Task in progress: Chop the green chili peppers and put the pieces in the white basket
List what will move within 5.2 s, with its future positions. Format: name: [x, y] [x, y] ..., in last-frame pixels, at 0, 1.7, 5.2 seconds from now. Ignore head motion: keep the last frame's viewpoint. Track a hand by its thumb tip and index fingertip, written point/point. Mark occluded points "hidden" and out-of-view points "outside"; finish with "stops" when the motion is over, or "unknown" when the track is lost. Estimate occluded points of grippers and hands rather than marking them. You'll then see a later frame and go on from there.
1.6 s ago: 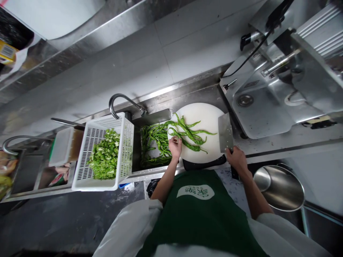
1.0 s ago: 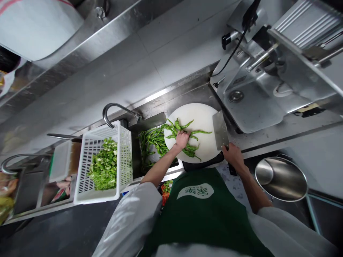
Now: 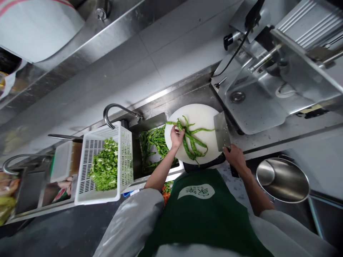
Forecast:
left hand: [185, 129]/[180, 125] [170, 127]/[172, 125] unknown
right hand: [225, 148]/[227, 150] [225, 148]/[227, 150] [114, 128]/[114, 123]

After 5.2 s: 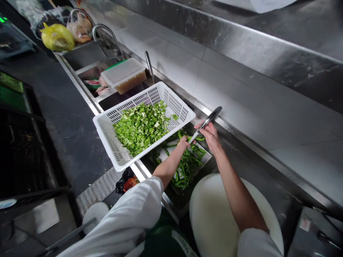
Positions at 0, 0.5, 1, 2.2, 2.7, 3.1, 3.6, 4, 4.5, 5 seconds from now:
bunch of long green chili peppers: hidden hidden [187, 149] [230, 218] [226, 217] [224, 215] [225, 213] [224, 213] [229, 216] [225, 210]
right hand: [198, 129]/[201, 123] [207, 137]/[206, 136] [213, 137]/[213, 137] outside outside outside outside outside outside outside

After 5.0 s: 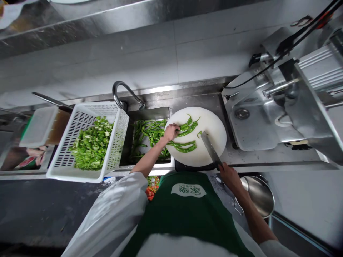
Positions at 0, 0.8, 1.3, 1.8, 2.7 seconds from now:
steel cleaver with black handle: [211, 151] [213, 149] [215, 149] [210, 144] [209, 136]
left hand: [177, 131]/[180, 130] [192, 125]/[192, 124] [200, 130]/[198, 128] [195, 137]/[196, 132] [187, 123]/[189, 119]
right hand: [220, 166]/[220, 170] [221, 165]/[221, 168] [222, 165]/[221, 168] [218, 158]/[219, 161] [217, 149]/[219, 152]

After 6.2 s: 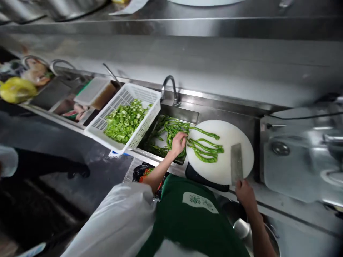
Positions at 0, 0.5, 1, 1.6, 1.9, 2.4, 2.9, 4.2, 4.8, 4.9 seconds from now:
steel cleaver with black handle: [237, 166] [232, 157] [242, 170] [241, 174] [241, 176] [241, 174] [240, 168] [228, 172] [234, 177] [234, 181]
bunch of long green chili peppers: [206, 147] [206, 148] [214, 155] [212, 153] [213, 154] [213, 152] [212, 151] [213, 154] [216, 161] [217, 161]
left hand: [183, 139]/[187, 138] [214, 153]/[213, 140] [224, 168]/[225, 151] [227, 159]/[225, 147] [229, 160]/[226, 149] [229, 162]/[228, 150] [229, 163]/[227, 150] [227, 166]/[226, 152] [225, 166]/[224, 153] unknown
right hand: [238, 181]/[237, 184] [233, 177]/[231, 174] [239, 186]/[237, 189] [241, 186]/[239, 191] [238, 184]/[238, 191] [239, 182]/[240, 191] [236, 179]/[238, 187] [226, 182]/[227, 190] [231, 188]/[233, 197] [230, 188]/[232, 197]

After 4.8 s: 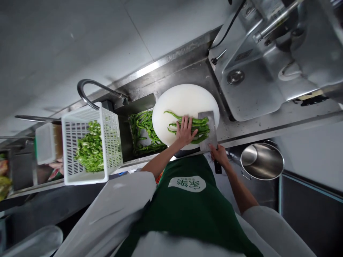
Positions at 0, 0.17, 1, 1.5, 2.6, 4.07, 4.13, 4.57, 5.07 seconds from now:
steel cleaver with black handle: [208, 133] [210, 137] [201, 135] [196, 133] [188, 134] [182, 130] [181, 128] [177, 125] [172, 126]
bunch of long green chili peppers: [191, 128] [191, 129] [193, 130] [193, 128] [192, 132] [188, 127] [188, 127] [188, 127] [180, 126]

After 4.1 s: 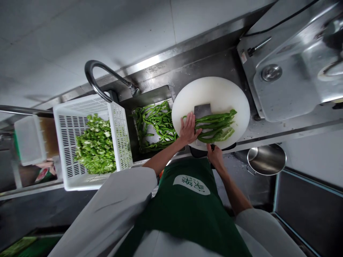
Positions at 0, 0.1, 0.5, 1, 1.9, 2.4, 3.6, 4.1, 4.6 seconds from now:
steel cleaver with black handle: [205, 128] [203, 126] [200, 123] [200, 125] [237, 119] [259, 116] [237, 120] [242, 119] [236, 118]
bunch of long green chili peppers: [213, 126] [212, 125] [214, 126] [214, 126] [208, 120] [212, 120] [210, 116] [210, 116] [206, 119]
left hand: [201, 128]/[195, 115] [201, 128]/[194, 115] [200, 127]/[194, 114] [203, 125]/[202, 109] [188, 134]/[192, 130] [198, 134]/[196, 120] [212, 116]/[214, 110] [216, 129]/[214, 107] [204, 110]/[200, 107]
right hand: [207, 143]/[207, 149] [206, 142]/[206, 148] [200, 139]/[201, 143] [200, 141]/[202, 144] unknown

